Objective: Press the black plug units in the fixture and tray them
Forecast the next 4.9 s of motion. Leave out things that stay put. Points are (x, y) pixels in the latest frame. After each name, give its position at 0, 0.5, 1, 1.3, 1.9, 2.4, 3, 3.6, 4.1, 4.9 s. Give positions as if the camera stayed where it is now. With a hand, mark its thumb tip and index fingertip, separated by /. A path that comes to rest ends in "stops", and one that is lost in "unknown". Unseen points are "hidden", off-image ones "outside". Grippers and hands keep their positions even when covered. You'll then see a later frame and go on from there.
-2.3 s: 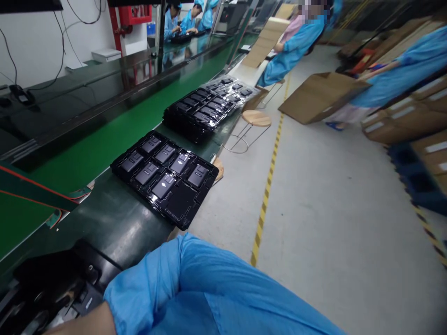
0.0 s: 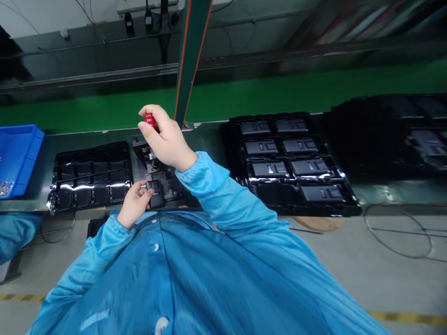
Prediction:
black plug unit: (156, 194) (155, 200) (156, 205) (159, 205) (168, 202) (188, 201) (205, 198) (255, 207) (297, 208) (281, 196)
left hand: (155, 188)/(150, 184) (155, 196)/(150, 189) (155, 200)/(151, 193) (158, 199)/(154, 192) (169, 195)/(164, 187) (192, 197)/(184, 186) (209, 194)/(199, 181) (266, 202)/(250, 188) (288, 219)/(298, 197) (270, 193)/(283, 190)
right hand: (140, 123)/(138, 115) (138, 123)/(137, 115) (138, 126)/(138, 112) (141, 129)/(140, 109) (202, 200)/(198, 190) (197, 199)/(194, 187) (219, 196)/(215, 186) (281, 208)/(269, 199) (322, 208)/(328, 207) (304, 203)/(306, 200)

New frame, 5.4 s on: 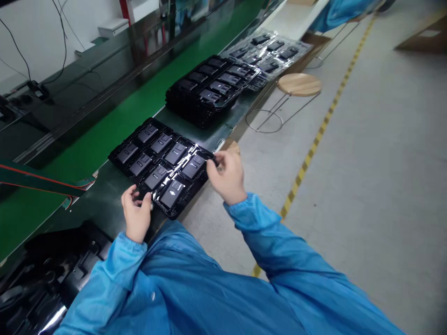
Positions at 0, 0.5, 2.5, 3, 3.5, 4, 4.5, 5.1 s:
black plastic tray: hidden hidden hidden outside (121, 181) (157, 164) (159, 166) (159, 161)
right hand: (209, 163)/(211, 158) (202, 149)/(202, 154) outside outside/(17, 314) (200, 159)/(197, 153) (205, 147)/(201, 144) (207, 143)/(207, 138) (145, 305)/(118, 302)

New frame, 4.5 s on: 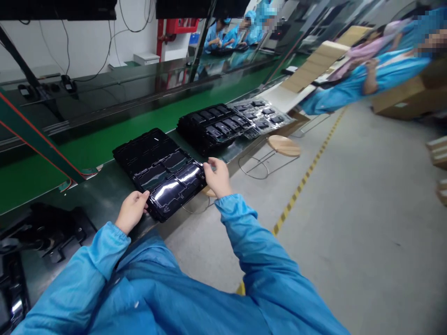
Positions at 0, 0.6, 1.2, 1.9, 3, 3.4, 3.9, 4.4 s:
black plug unit: hidden outside outside (4, 303) (58, 266) (43, 275) (19, 318) (43, 285)
left hand: (149, 191)/(144, 203) (108, 297)/(104, 258) outside (8, 298)/outside (53, 265)/(50, 275) (37, 277)/(32, 290) (10, 321)/outside (37, 287)/(34, 298)
right hand: (207, 164)/(207, 161) (120, 293)/(99, 279) (80, 256)/(71, 252) (111, 233)/(111, 235) (80, 273)/(69, 266) (95, 244)/(91, 236) (100, 241)/(95, 239) (99, 243)/(94, 241)

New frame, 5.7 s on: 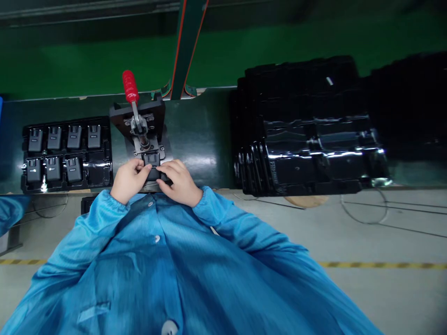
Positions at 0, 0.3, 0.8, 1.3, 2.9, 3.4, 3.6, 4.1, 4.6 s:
red-handled press lever: (131, 87) (131, 87) (131, 87) (131, 87) (142, 167) (151, 174) (146, 170) (121, 76) (127, 88)
left hand: (149, 166)/(144, 171) (149, 167)/(144, 174) (150, 167)/(142, 176) (150, 165)/(142, 177) (141, 215)/(141, 180) (196, 171)/(189, 182) unknown
right hand: (158, 180)/(155, 170) (158, 179)/(155, 170) (158, 178)/(155, 169) (158, 177)/(155, 168) (117, 201)/(137, 195) unknown

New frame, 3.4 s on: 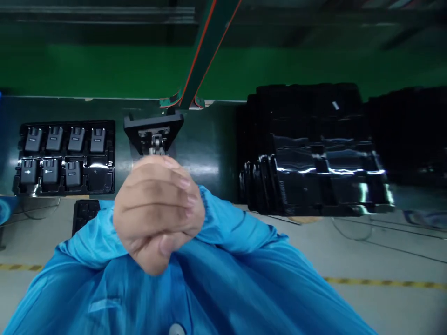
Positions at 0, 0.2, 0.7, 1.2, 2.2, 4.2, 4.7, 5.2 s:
black plug unit: hidden hidden (154, 174) (157, 173) (184, 209) (338, 89) (332, 99) (332, 99)
red-handled press lever: (158, 186) (159, 186) (154, 87) (147, 98) stops

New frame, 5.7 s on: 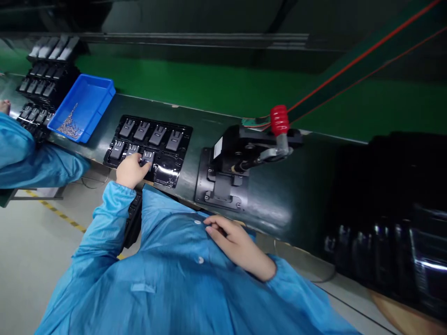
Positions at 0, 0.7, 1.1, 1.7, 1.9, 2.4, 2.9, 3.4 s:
black plug unit: (147, 160) (149, 160) (165, 165) (211, 189) (216, 190) (222, 191) (225, 189) (226, 188)
left hand: (147, 164)/(141, 161) (150, 158)/(143, 161) (166, 163)/(158, 167) (214, 187)/(201, 188) (220, 189)/(205, 189) (229, 188)/(212, 191) (225, 189)/(210, 194) (226, 186)/(210, 194)
right hand: (207, 225)/(203, 226) (218, 228)/(213, 227) (217, 226)/(213, 223) (217, 225)/(214, 219) (214, 222)/(212, 214) (220, 209)/(221, 197) (228, 208)/(225, 194) (230, 205)/(227, 190)

